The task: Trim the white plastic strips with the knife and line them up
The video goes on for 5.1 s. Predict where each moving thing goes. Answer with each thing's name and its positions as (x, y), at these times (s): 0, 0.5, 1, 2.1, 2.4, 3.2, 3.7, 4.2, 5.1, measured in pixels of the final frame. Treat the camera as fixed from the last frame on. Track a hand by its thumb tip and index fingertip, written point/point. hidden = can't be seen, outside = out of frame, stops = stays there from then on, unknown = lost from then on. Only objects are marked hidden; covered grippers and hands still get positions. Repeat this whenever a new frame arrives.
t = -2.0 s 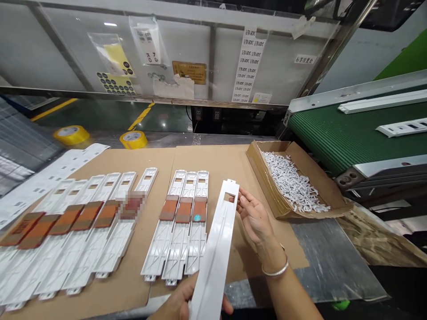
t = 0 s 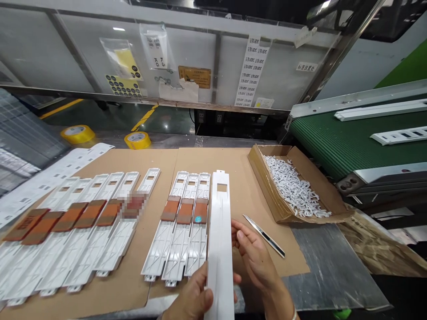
white plastic strip: (220, 253) (227, 255) (228, 250) (226, 235) (225, 234) (226, 236) (227, 242) stops
slim trimming knife: (265, 236) (265, 236) (256, 222) (242, 204) (242, 204) (245, 207) (245, 200) (246, 197) (241, 205)
left hand: (210, 293)/(230, 265) (212, 274)/(204, 243) (227, 253)/(232, 237) (230, 239)/(234, 229) (228, 236)/(232, 230) (232, 241)/(232, 231) (236, 248)/(233, 231) (235, 249)/(233, 230) (233, 249)/(236, 232)
right hand: (237, 230)/(229, 219) (233, 238)/(229, 228) (254, 233)/(255, 224) (238, 213)/(235, 209) (238, 213)/(235, 210) (240, 217)/(236, 211) (239, 211)/(239, 210) (240, 207)/(237, 204) (241, 213)/(235, 211)

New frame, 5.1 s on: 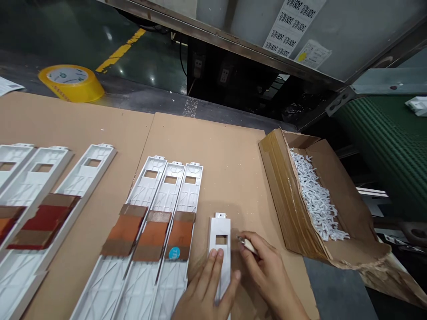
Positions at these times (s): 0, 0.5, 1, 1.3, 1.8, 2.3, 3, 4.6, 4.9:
white plastic strip: (218, 284) (228, 290) (227, 291) (211, 289) (212, 293) (212, 295) (212, 294) outside outside
slim trimming knife: (257, 253) (362, 312) outside (267, 299) (253, 289) (251, 286) (254, 287) outside outside
left hand: (226, 298)/(234, 274) outside/(250, 314) (215, 313)/(233, 280) (210, 308)/(216, 283) (209, 307)/(216, 284) (210, 309)/(217, 284) (210, 308)/(217, 283) outside outside
right hand: (245, 245)/(237, 238) (356, 292)/(332, 259) (323, 301)/(314, 267) (255, 279)/(247, 264) (240, 278)/(236, 268) (239, 276)/(235, 266) (236, 276)/(237, 262) outside (241, 290)/(245, 272)

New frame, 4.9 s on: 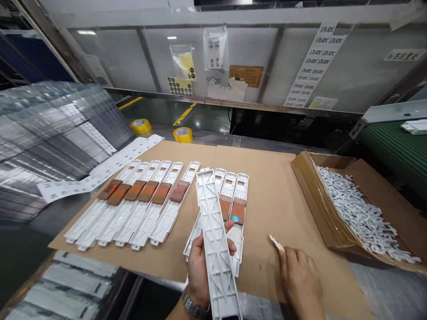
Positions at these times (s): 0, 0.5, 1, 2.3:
white plastic strip: (216, 244) (158, 262) (178, 227) (198, 227)
orange block with taped ends: (209, 202) (209, 202) (210, 200) (206, 219)
left hand: (205, 230)/(231, 224) (159, 244)/(180, 229) (169, 233)/(187, 249) (190, 218)/(205, 217)
right hand: (283, 251)/(286, 251) (237, 269)/(219, 242) (211, 207)/(211, 187) (208, 235)/(199, 196)

